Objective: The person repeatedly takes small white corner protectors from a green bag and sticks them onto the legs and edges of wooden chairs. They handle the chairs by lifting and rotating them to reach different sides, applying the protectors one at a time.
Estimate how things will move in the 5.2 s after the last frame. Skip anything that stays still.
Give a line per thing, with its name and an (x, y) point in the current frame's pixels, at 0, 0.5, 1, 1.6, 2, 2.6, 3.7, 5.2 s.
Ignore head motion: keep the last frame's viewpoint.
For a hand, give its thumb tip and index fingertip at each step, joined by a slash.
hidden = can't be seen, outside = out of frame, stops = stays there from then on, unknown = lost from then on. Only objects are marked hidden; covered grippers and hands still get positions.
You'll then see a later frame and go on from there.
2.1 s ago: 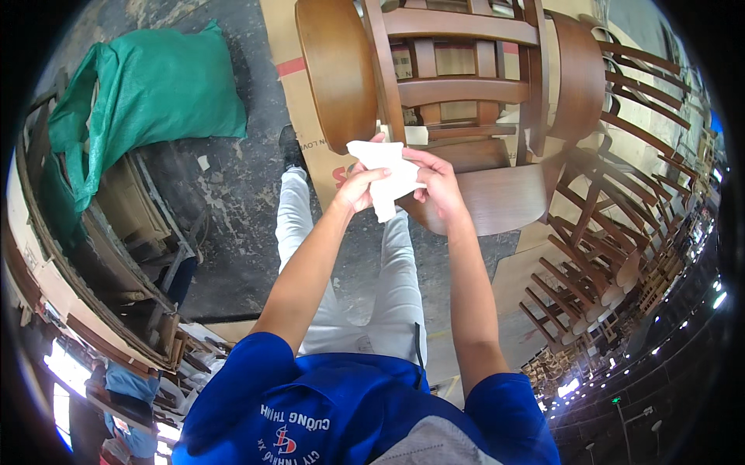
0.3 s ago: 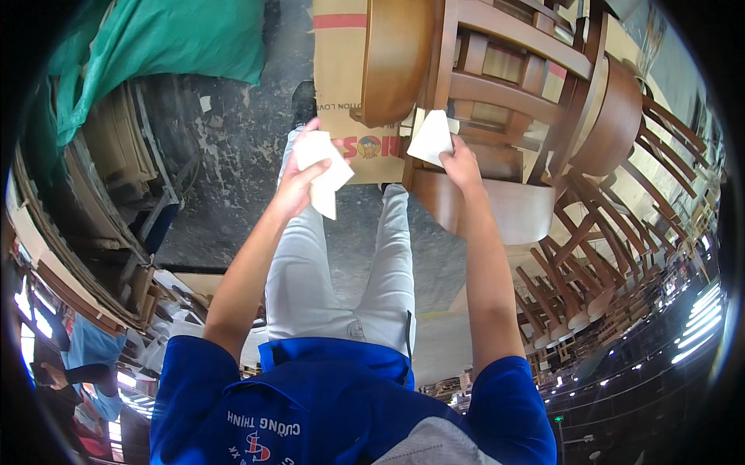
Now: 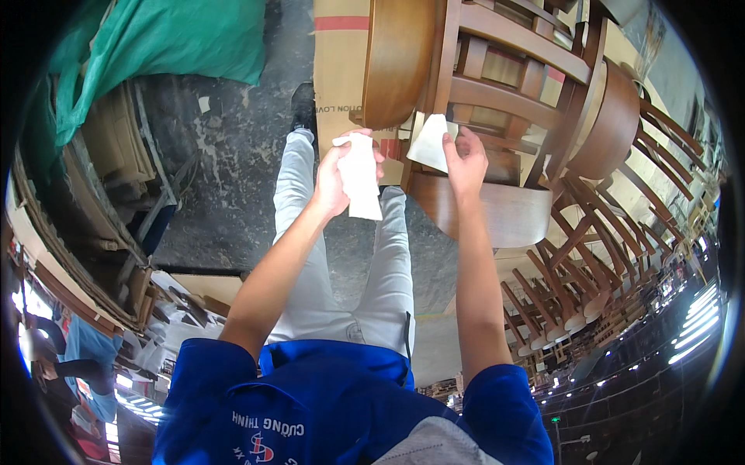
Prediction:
white foam pad: hidden (361, 64) outside outside stops
white rounded foam pad: hidden hidden (260, 114) (357, 89) (547, 150) (559, 167) stops
cream foam pad: hidden hidden (263, 145) (341, 127) (444, 146) (561, 62) hidden (603, 46)
left hand: (350, 142)/(370, 133) (364, 60)/(357, 44) (253, 97)/(261, 88) (349, 75)/(353, 70) (434, 130)/(450, 87) (576, 50)/(571, 39) (594, 56)/(597, 49) (274, 145)/(283, 119)
right hand: (441, 142)/(456, 130) (377, 79)/(385, 63) outside (404, 53)/(398, 48) (551, 154)/(553, 152) (562, 182)/(569, 179) (403, 317)/(398, 314) (440, 233)/(436, 230)

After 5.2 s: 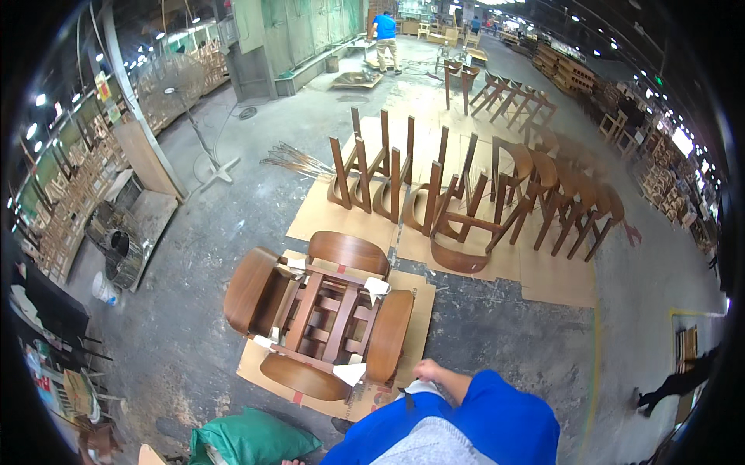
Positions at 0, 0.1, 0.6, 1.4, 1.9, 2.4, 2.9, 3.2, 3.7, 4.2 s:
left hand: (316, 435)/(310, 428) (313, 434)/(307, 427) (304, 390)/(300, 382) (393, 410)/(401, 404) (402, 422)/(413, 410) (326, 436)/(325, 431) (360, 462)/(360, 460) (335, 462)/(336, 460) (237, 458)/(226, 459) (250, 457)/(240, 453)
right hand: (413, 371)/(413, 372) (403, 361)/(402, 361) (432, 356)/(430, 356) (426, 363)/(425, 364) (426, 379)/(425, 378) (411, 362)/(409, 361) (441, 355)/(439, 354) (404, 345)/(406, 344) (390, 378)/(394, 376) (403, 382)/(410, 377)

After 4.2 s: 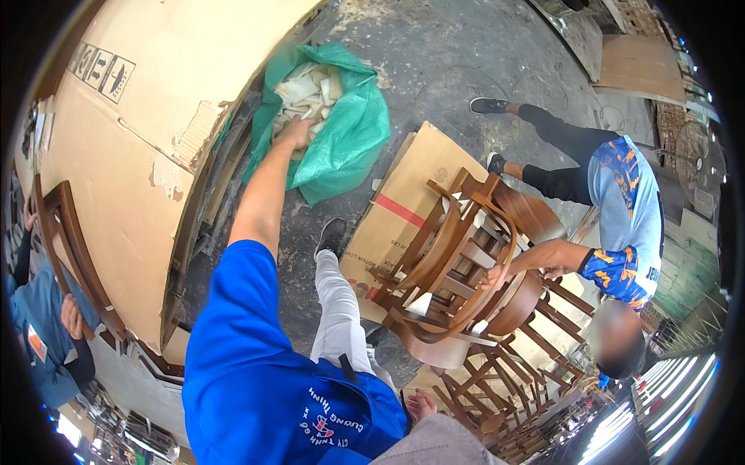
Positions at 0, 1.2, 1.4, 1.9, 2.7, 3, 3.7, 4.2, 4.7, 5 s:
cream square foam pad: hidden (464, 388) (451, 381) (450, 343) (456, 336) (465, 333) (491, 324) (491, 324) (491, 324) (452, 328)
cream rectangular foam pad: hidden hidden hidden hidden hidden (472, 336) (495, 270) (506, 225) (494, 220) (494, 220)
long cream foam pad: hidden hidden hidden hidden hidden hidden (485, 289) (471, 283) (456, 283) (437, 320)
cream L-shaped foam pad: hidden (452, 357) (441, 352) (416, 341) (431, 327) (466, 314) (472, 259) (452, 264) (427, 259) (403, 304)
left hand: (312, 142)/(316, 120) (449, 385)/(450, 346) (438, 380)/(442, 356) (412, 369)/(413, 347) (435, 344)/(436, 321) (466, 337)/(468, 314) (477, 286)/(475, 263) (459, 285)/(457, 259) (434, 287)/(429, 257) (410, 320)/(410, 292)
right hand: (420, 394)/(417, 391) (458, 380)/(463, 369) (449, 376)/(449, 366) (447, 340)/(448, 336) (448, 332)/(452, 323) (475, 331)/(483, 327) (499, 279)/(500, 274) (506, 229)/(504, 230) (496, 244)/(490, 248) (422, 324)/(428, 326)

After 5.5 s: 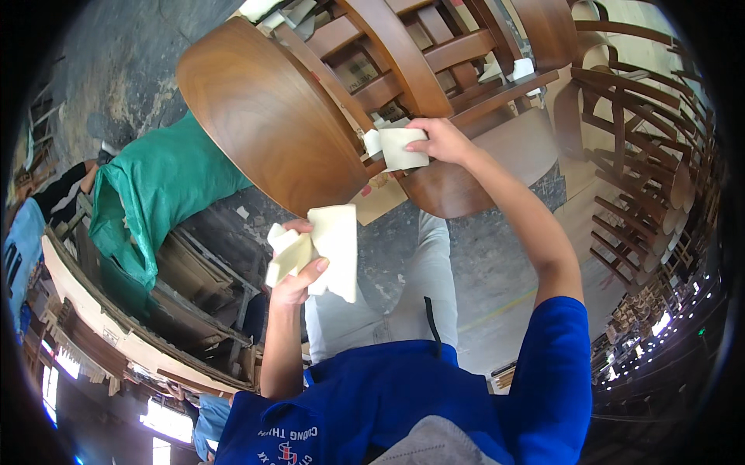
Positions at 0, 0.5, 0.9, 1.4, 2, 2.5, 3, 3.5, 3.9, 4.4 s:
long cream foam pad: (335, 248) (374, 213) (511, 100) (534, 78) hidden hidden (546, 80) stops
small white foam pad: hidden hidden (469, 121) (475, 146) outside outside outside outside outside outside
white square foam pad: hidden hidden hidden hidden (413, 165) (379, 241) (384, 236) (375, 233) (378, 242) (380, 242)
cream L-shaped foam pad: (290, 259) (349, 219) (464, 118) (462, 153) (433, 151) (400, 242) (407, 237) (398, 236) (397, 246) (400, 244)
left hand: (325, 266)/(306, 227) (365, 231)/(349, 189) (460, 140)/(446, 103) (456, 163)/(448, 131) (436, 170)/(420, 148) (396, 251)/(388, 226) (400, 246)/(394, 218) (390, 245)/(381, 215) (390, 256)/(382, 230) (391, 255)/(384, 229)
right hand: (410, 149)/(408, 138) (408, 136)/(403, 108) (519, 115)/(515, 110) (539, 82)/(545, 86) outside outside outside outside outside outside

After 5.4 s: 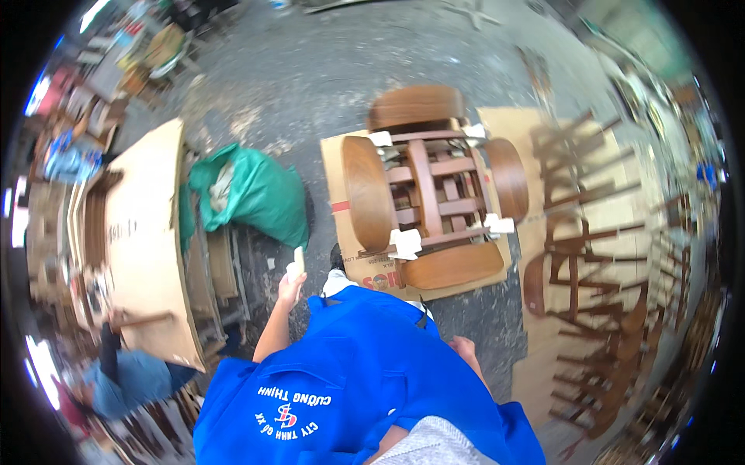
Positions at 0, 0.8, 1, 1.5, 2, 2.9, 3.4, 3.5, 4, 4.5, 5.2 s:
white square foam pad: (292, 272) (313, 354) (315, 340) (280, 296) (301, 300) (348, 250) (356, 244) (350, 251) (287, 312) (310, 263) (270, 348)
cream L-shaped foam pad: (299, 260) (307, 348) (310, 332) (279, 285) (304, 291) (374, 255) (381, 257) (401, 255) (476, 360) (468, 281) hidden
left hand: (305, 274)/(300, 276) (321, 345)/(318, 347) (326, 336)/(319, 338) (294, 296)/(284, 298) (316, 302)/(310, 301) (364, 269)/(354, 237) (361, 255)/(355, 236) (351, 256)/(347, 241) (289, 317)/(286, 310) (310, 269)/(311, 258) (272, 348)/(271, 344)
right hand: (456, 338)/(453, 338) (433, 252)/(433, 253) (426, 259)/(426, 259) (450, 275)/(448, 274) (445, 294)/(445, 290) (379, 237)/(377, 237) (391, 251)/(391, 244) (412, 254)/(413, 248) (479, 362)/(476, 363) (465, 282)/(465, 277) (382, 154)/(390, 157)

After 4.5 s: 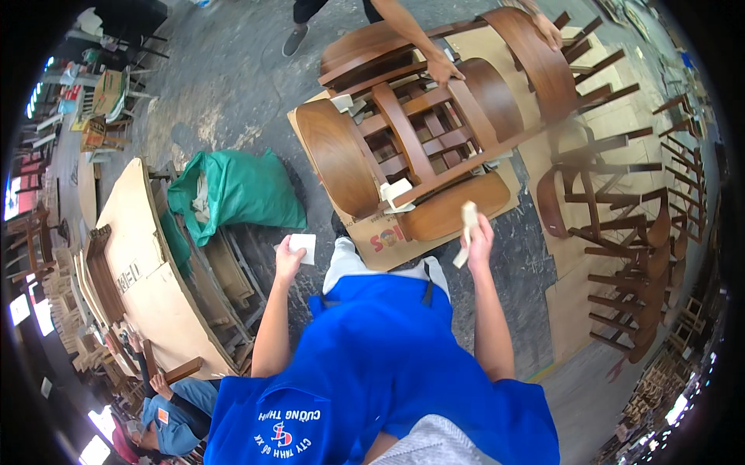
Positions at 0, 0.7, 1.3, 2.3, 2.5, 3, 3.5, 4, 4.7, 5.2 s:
white square foam pad: (303, 248) (295, 338) (308, 325) (403, 212) (407, 199) (406, 200) stops
cream L-shaped foam pad: (468, 229) hidden hidden (496, 158) (502, 153) stops
left hand: (304, 254)/(302, 241) (296, 338)/(295, 333) (311, 328)/(310, 323) (395, 218)/(397, 199) (400, 201)/(404, 183) (399, 205)/(401, 181) (363, 230)/(365, 215) (202, 208)/(199, 202) (213, 202)/(211, 196) (208, 194)/(207, 195)
right hand: (467, 227)/(466, 222) (348, 109)/(358, 110) (353, 106)/(356, 109) (509, 152)/(514, 155) (515, 150)/(519, 155) (527, 164)/(522, 166) (416, 185)/(417, 182) (252, 202)/(251, 200) (279, 211)/(281, 211) (301, 223)/(302, 222)

